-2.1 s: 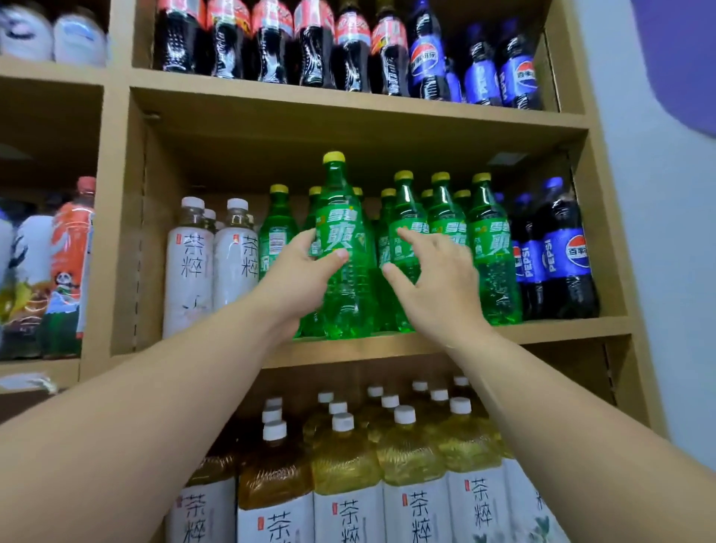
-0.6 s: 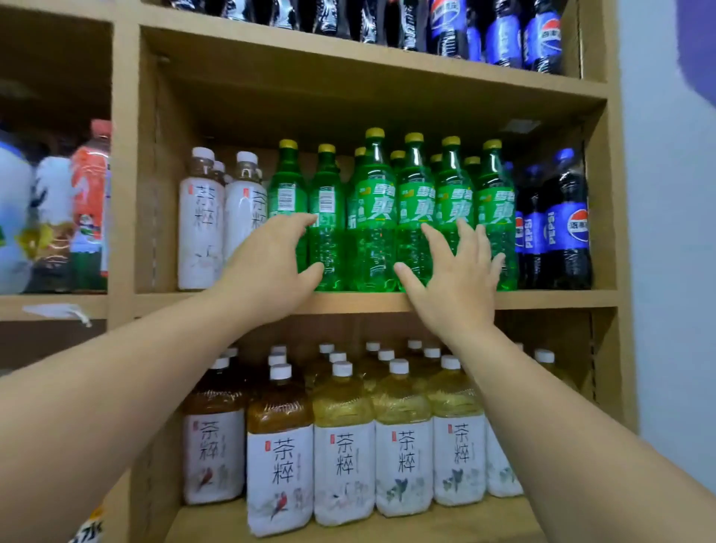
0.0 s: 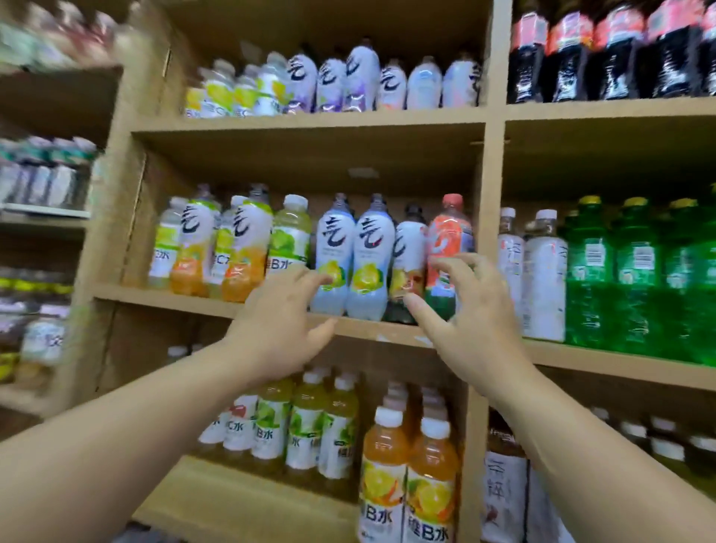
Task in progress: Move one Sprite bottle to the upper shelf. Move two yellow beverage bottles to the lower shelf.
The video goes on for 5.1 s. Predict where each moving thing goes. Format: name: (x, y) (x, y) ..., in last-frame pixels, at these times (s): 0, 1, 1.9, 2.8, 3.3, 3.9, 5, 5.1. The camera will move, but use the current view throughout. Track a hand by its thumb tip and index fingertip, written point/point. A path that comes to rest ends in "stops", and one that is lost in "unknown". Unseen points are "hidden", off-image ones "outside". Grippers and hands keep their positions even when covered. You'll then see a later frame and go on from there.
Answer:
orange sparkling water bottle with black cap: (196, 243) (196, 243) (184, 237) (152, 233) stops
pale yellow vitamin C water bottle: (226, 246) (226, 246) (226, 246) (221, 248) (152, 229) (70, 233) (20, 293) (24, 310)
pale yellow vitamin C water bottle: hidden hidden hidden (146, 243) (146, 243) (186, 247) (120, 237) (132, 257)
left hand: (336, 315)/(329, 274) (196, 265)/(180, 231) (183, 255)/(175, 244) (147, 255)/(127, 222) (138, 252)/(130, 212) (82, 253)/(91, 220) (31, 316)/(45, 279) (40, 338)/(45, 295)
right hand: (410, 295)/(431, 266) (225, 243)/(254, 228) (210, 250)/(239, 222) (200, 231)/(246, 219) (132, 212)/(169, 187) (171, 225)/(211, 214) (114, 243)/(149, 222) (121, 276)/(155, 250)

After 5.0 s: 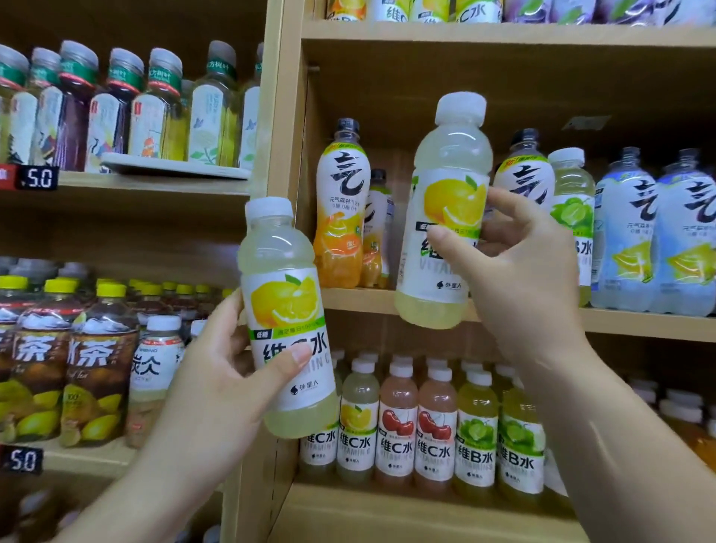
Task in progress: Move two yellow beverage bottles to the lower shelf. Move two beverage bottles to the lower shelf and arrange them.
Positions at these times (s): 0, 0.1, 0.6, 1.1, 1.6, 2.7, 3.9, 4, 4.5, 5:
orange sparkling water bottle with black cap: (341, 206) (341, 206) (341, 206) (341, 206) (341, 206) hidden (340, 205) (339, 204) (390, 209) (419, 216)
orange sparkling water bottle with black cap: (522, 196) (522, 196) (522, 196) (522, 196) (522, 196) hidden (520, 215) (520, 216) (479, 216) (466, 219)
pale yellow vitamin C water bottle: (286, 319) (293, 348) (336, 462) (333, 456) (330, 444) (318, 435) (332, 434) stops
pale yellow vitamin C water bottle: (445, 213) (464, 247) (434, 451) (408, 458) (386, 443) (359, 434) (366, 440) stops
left hand: (305, 358)/(288, 289) (321, 393)/(291, 316) (351, 499)/(321, 419) (339, 497)/(315, 437) (336, 503)/(301, 457) (322, 506)/(302, 464) (355, 236)/(315, 192) (360, 232)/(318, 194) (413, 244)/(382, 207) (393, 217)/(364, 195)
right hand: (433, 223)/(469, 187) (445, 278)/(478, 233) (419, 484)/(456, 428) (398, 494)/(423, 456) (384, 492)/(399, 462) (359, 472)/(375, 449) (499, 249)/(547, 222) (506, 256)/(562, 233) (470, 253)/(503, 244) (450, 253)/(490, 235)

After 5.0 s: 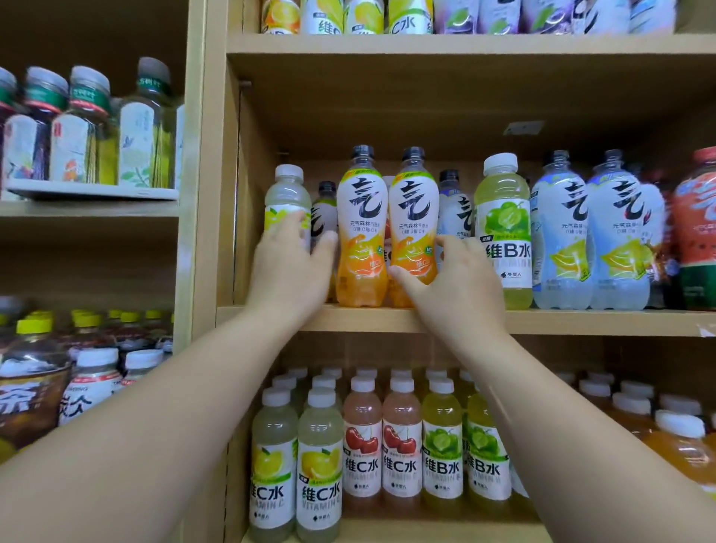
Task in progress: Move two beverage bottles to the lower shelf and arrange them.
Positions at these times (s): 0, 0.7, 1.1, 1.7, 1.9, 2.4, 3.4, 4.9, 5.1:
orange sparkling water bottle with black cap: (361, 227) (361, 227) (361, 227) (361, 227) (361, 227) (361, 227) (362, 227) (274, 230) (275, 231)
orange sparkling water bottle with black cap: (413, 227) (416, 227) (416, 227) (416, 227) (416, 227) (416, 227) (416, 227) (320, 232) (320, 233)
pale yellow vitamin C water bottle: (286, 218) (299, 222) (301, 249) (273, 493) (268, 495) (260, 481) (284, 473) stops
left hand: (332, 230)/(304, 209) (312, 256)/(286, 242) (328, 312)/(286, 262) outside/(264, 500) outside/(248, 497) outside (380, 263)/(346, 226) (278, 275)/(259, 258) (279, 278)/(260, 262)
right hand: (393, 263)/(434, 242) (406, 267)/(433, 244) (310, 273)/(325, 255) (278, 516)/(286, 469) (282, 516)/(290, 474) (264, 542)/(285, 480) (440, 253)/(451, 248) (309, 276)/(339, 266) (315, 265)/(344, 266)

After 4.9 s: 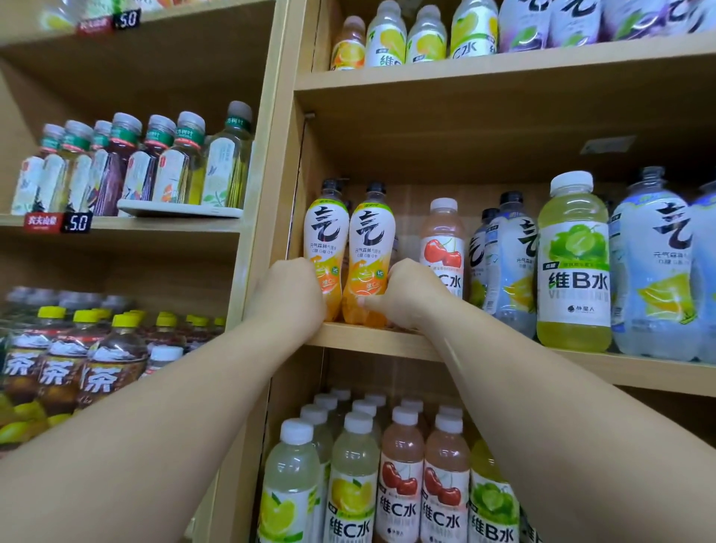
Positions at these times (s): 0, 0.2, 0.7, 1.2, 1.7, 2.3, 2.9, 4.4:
pink cherry vitamin C water bottle: (442, 255) (442, 255) (435, 265) (438, 261) (447, 253) (443, 234) (456, 383) (436, 518)
green lime vitamin B water bottle: (573, 264) (573, 264) (573, 264) (573, 264) (573, 264) (572, 262) (648, 368) (510, 530)
left hand: (324, 292)/(308, 275) (324, 295)/(309, 279) (418, 272)/(414, 284) (433, 268)/(426, 275) (466, 267)/(449, 256) (460, 250)/(450, 232) (490, 426)/(475, 386) outside/(427, 530)
right hand: (353, 295)/(385, 287) (358, 285)/(390, 288) (438, 277)/(442, 277) (446, 276)/(447, 281) (514, 255)/(506, 259) (549, 280)/(590, 269) (639, 434)/(682, 357) outside

